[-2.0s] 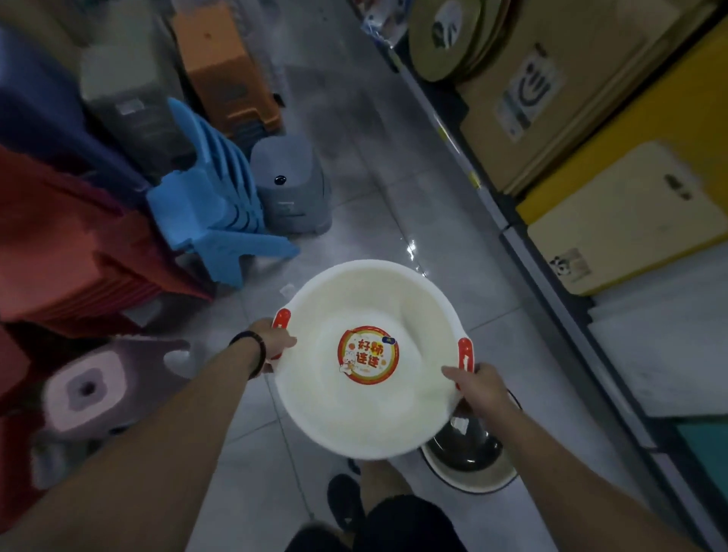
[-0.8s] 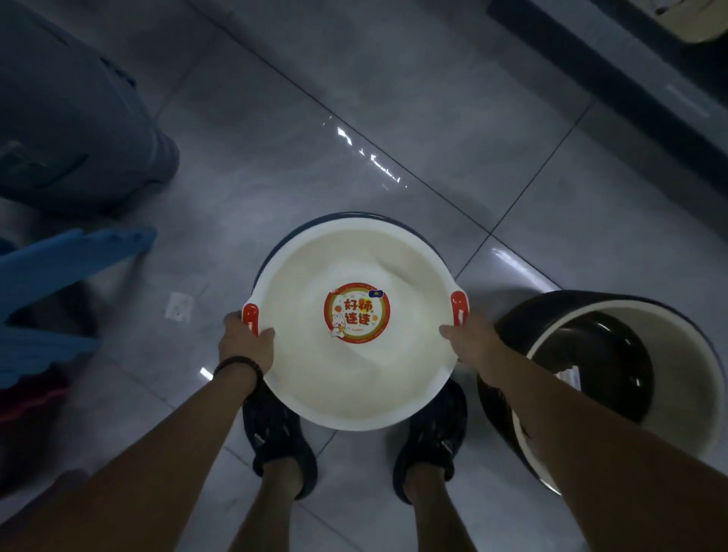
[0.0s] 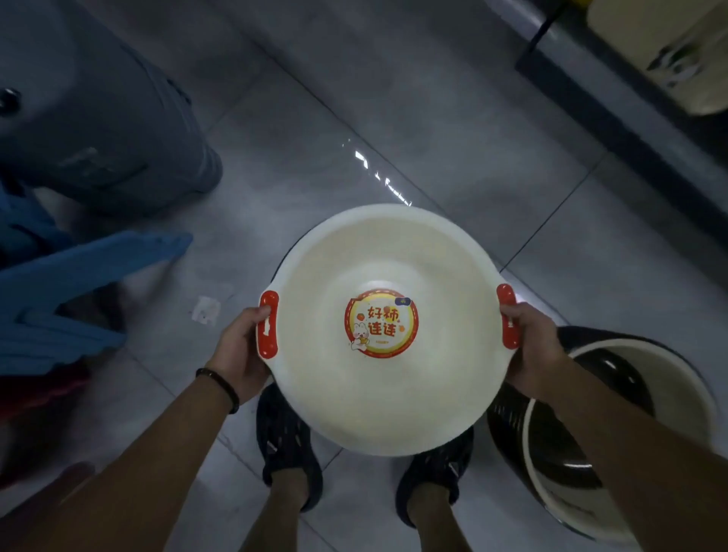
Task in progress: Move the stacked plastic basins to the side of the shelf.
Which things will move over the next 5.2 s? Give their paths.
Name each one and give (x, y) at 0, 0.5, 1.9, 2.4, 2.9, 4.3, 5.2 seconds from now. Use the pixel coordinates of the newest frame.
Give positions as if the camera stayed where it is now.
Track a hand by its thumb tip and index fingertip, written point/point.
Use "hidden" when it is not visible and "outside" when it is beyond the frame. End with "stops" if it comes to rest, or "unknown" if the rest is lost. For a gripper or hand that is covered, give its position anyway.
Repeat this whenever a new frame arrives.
white basin with red handles: (387, 330) hidden hidden hidden hidden outside outside
dark blue basin: (289, 253) hidden hidden hidden hidden outside outside

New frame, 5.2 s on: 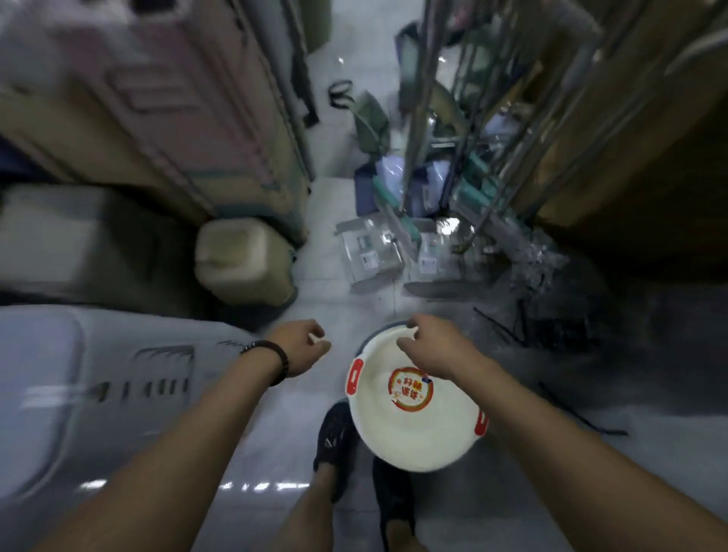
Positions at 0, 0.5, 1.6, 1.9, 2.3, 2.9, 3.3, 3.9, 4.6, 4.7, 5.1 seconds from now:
left hand: (332, 341)/(322, 337) outside unknown
right hand: (400, 337)/(407, 324) outside unknown

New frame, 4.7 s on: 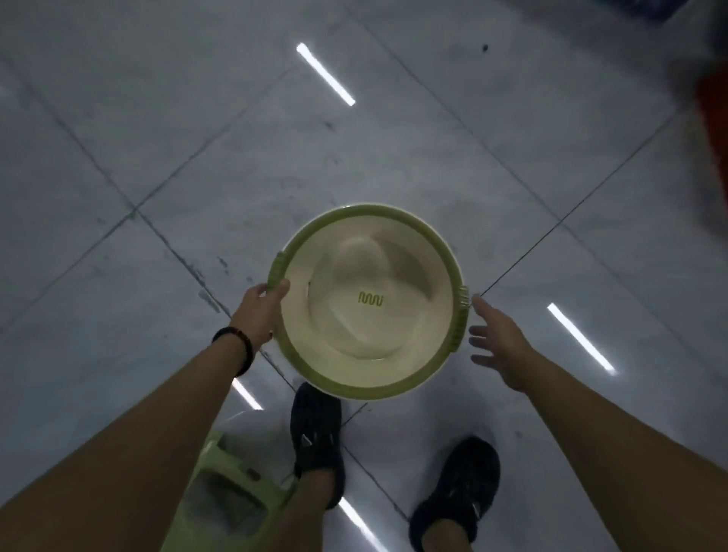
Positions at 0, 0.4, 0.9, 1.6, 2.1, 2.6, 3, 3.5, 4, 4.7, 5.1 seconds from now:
cream basin with green rim: (369, 300) (371, 298) (417, 324) hidden hidden hidden hidden hidden hidden hidden hidden
left hand: (287, 277)/(280, 286) (280, 272)/(297, 275) (328, 296)/(344, 301) unknown
right hand: (469, 294)/(469, 311) (452, 312)/(437, 310) (552, 345)/(517, 341) unknown

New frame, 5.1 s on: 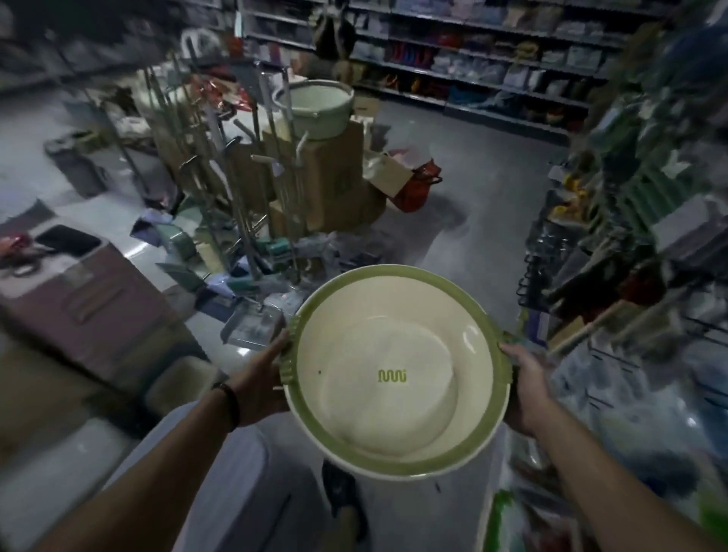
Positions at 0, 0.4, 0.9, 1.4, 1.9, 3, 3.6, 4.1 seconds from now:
cream basin with green rim: (396, 371) (387, 293) (370, 291) (354, 309) stops
left hand: (285, 334)/(309, 362) (326, 282)/(329, 304) (340, 292)/(338, 310) (330, 323)/(331, 333) (293, 300)/(286, 310) unknown
right hand: (498, 343)/(478, 352) (444, 267)/(435, 276) (391, 267)/(391, 276) (373, 288)/(375, 294) (324, 266)/(329, 270) unknown

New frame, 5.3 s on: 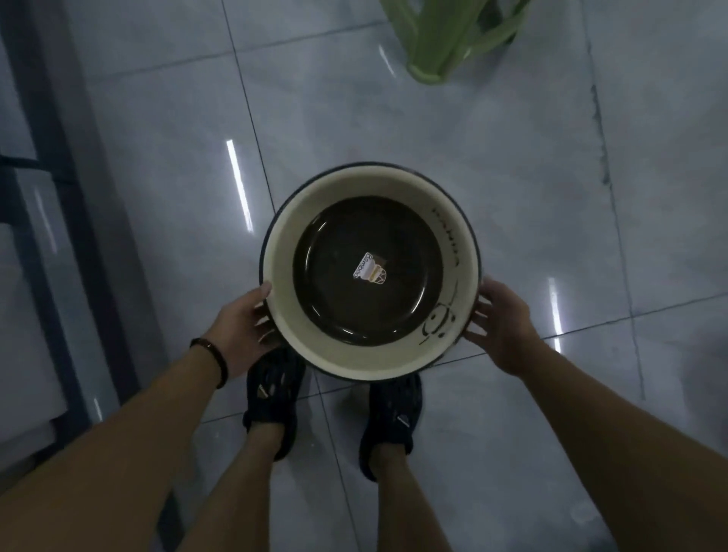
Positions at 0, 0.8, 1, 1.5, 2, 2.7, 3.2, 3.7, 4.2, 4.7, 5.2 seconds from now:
black and cream panda basin: (370, 271) (437, 274) outside hidden hidden hidden hidden hidden outside outside outside
left hand: (276, 288)/(286, 297) (312, 210)/(330, 230) unknown
right hand: (474, 286)/(461, 291) (635, 321)/(559, 320) unknown

